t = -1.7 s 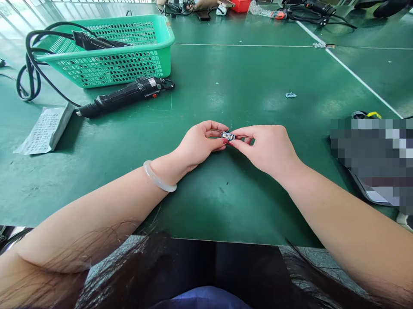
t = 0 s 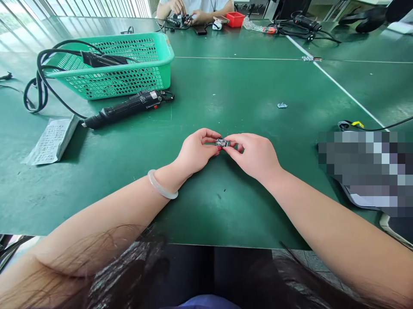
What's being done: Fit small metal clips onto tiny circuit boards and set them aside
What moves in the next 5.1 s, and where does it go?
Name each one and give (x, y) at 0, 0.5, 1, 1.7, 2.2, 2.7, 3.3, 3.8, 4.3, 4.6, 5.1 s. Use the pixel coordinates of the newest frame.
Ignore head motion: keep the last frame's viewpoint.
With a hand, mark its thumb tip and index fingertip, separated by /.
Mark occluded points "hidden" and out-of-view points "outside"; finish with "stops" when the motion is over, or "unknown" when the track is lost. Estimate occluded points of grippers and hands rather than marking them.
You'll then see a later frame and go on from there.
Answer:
tiny blue-grey circuit board: (222, 142) (221, 146) (154, 153) (111, 171) (112, 171) (93, 168) (210, 147) (215, 135) (216, 139) (220, 139) (227, 147)
left hand: (219, 151)/(220, 139) (220, 145)/(221, 140) (157, 148)/(153, 146) (111, 172)/(113, 168) (112, 173)/(112, 172) (106, 169)/(102, 164) (216, 148)/(213, 146) (213, 127)/(213, 128) (215, 134)/(219, 130) (216, 136)/(222, 132) (226, 139)/(239, 141)
right hand: (226, 146)/(223, 144) (221, 149)/(222, 149) (225, 145)/(223, 145) (223, 145)/(222, 147) (223, 146)/(221, 148) (224, 146)/(221, 150) (227, 144)/(223, 148) (227, 153)/(226, 148) (232, 154)/(231, 157) (233, 145)/(231, 149) (240, 143)/(229, 150)

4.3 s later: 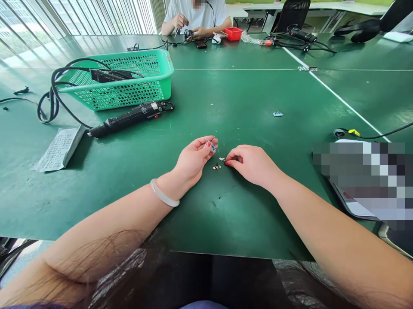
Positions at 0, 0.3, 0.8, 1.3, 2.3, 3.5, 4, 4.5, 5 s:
tiny blue-grey circuit board: (212, 148) (216, 147) (223, 156) (223, 157) (223, 150) stops
left hand: (210, 143)/(214, 139) (212, 145)/(218, 140) (221, 148)/(233, 150) (224, 150)/(234, 150) (227, 159)/(230, 140) (225, 151)/(233, 143) (222, 151)/(231, 141) (222, 156)/(233, 141) (221, 156)/(231, 141)
right hand: (229, 161)/(227, 165) (228, 153)/(226, 157) (234, 151)/(224, 158) (232, 152)/(226, 158) (228, 149)/(231, 154) (230, 152)/(227, 153) (224, 150)/(227, 154) (227, 151)/(227, 154) (227, 152)/(227, 154)

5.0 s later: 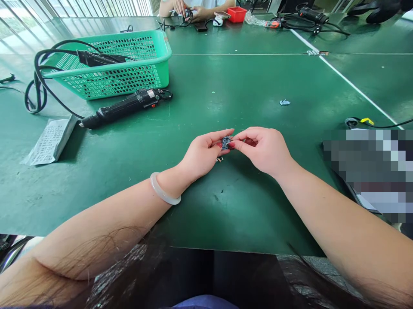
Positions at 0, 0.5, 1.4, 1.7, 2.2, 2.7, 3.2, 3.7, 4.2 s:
tiny blue-grey circuit board: (226, 142) (227, 142) (224, 141) (222, 137) (213, 136) (222, 140) (222, 139) (217, 137) (222, 141)
small metal clip: hidden hidden hidden hidden hidden (225, 150) (225, 150) (225, 150) (232, 140)
left hand: (223, 148)/(235, 131) (224, 149)/(235, 131) (222, 147)/(231, 138) (220, 141)/(231, 131) (210, 135)/(217, 130) (224, 134)/(217, 136) (226, 137)/(217, 136) (217, 139)/(214, 133) (221, 143)/(222, 138)
right hand: (230, 143)/(229, 145) (232, 143)/(230, 146) (228, 144)/(226, 148) (230, 139)/(225, 141) (222, 153)/(218, 160) (228, 138)/(224, 142) (228, 139)/(223, 143) (228, 150)/(225, 150) (237, 138)/(235, 143)

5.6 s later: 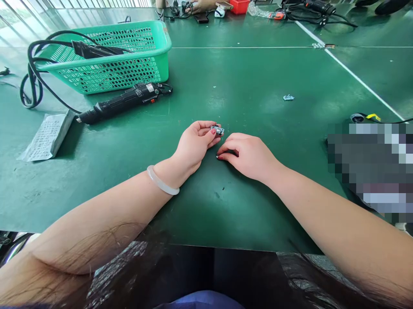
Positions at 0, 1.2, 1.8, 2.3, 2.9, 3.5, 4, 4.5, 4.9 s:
tiny blue-grey circuit board: (218, 130) (219, 131) (220, 131) (227, 138) (229, 139) (223, 132) (226, 136) stops
rectangular metal clip: (219, 156) (226, 156) (228, 155) (229, 155) (229, 155) (228, 154) (241, 132) (231, 139) (232, 139)
left hand: (216, 130)/(215, 126) (217, 129)/(217, 127) (217, 130)/(217, 127) (226, 137)/(227, 135) (235, 142)/(226, 138) (223, 132)/(219, 130) (228, 137)/(223, 134) (232, 143)/(226, 138) (233, 142)/(226, 137)
right hand: (220, 155)/(218, 158) (232, 152)/(226, 158) (233, 150)/(235, 156) (239, 137)/(240, 141) (236, 137)/(241, 146) (233, 155)/(232, 156) (249, 132)/(245, 137) (237, 137)/(235, 144) (238, 137)/(235, 140)

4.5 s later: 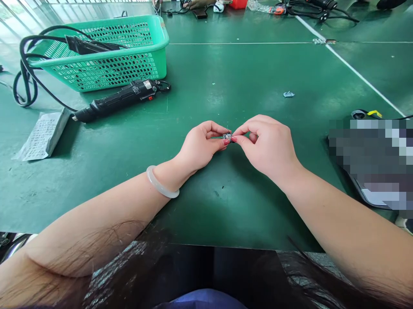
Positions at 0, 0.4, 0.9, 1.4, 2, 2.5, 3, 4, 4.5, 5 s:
left hand: (232, 141)/(226, 136) (233, 140)/(226, 135) (233, 138)/(227, 135) (233, 138)/(226, 134) (231, 137)/(224, 132) (227, 136)/(223, 131) (223, 135)/(220, 130) (219, 143)/(220, 135) (220, 140)/(221, 133) (221, 135)/(226, 129)
right hand: (237, 135)/(234, 142) (238, 135)/(235, 138) (236, 136)/(235, 141) (235, 134)/(235, 141) (233, 139)/(232, 131) (231, 137)/(227, 134) (230, 134)/(225, 132) (229, 140)/(225, 139) (227, 140)/(226, 140) (224, 143)/(222, 143)

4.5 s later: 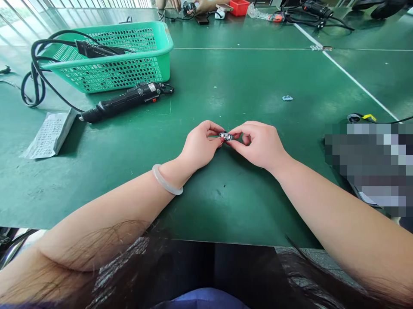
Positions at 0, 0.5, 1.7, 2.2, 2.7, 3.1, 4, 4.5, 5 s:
tiny blue-grey circuit board: (226, 136) (224, 141) (88, 163) (89, 166) (91, 165) (92, 166) (87, 166) (106, 148) (230, 144)
left hand: (222, 141)/(223, 134) (223, 136)/(228, 130) (96, 166)/(101, 161) (93, 167)/(90, 164) (92, 170)/(91, 161) (90, 166)/(90, 161) (93, 167)/(88, 163) (121, 151)/(117, 147) (237, 150)/(234, 144)
right hand: (228, 141)/(227, 140) (225, 143)/(223, 143) (228, 141)/(221, 140) (229, 139)/(221, 140) (229, 140)/(222, 141) (229, 140)/(220, 141) (227, 141)/(220, 141) (226, 141)/(218, 142) (239, 128)/(231, 131)

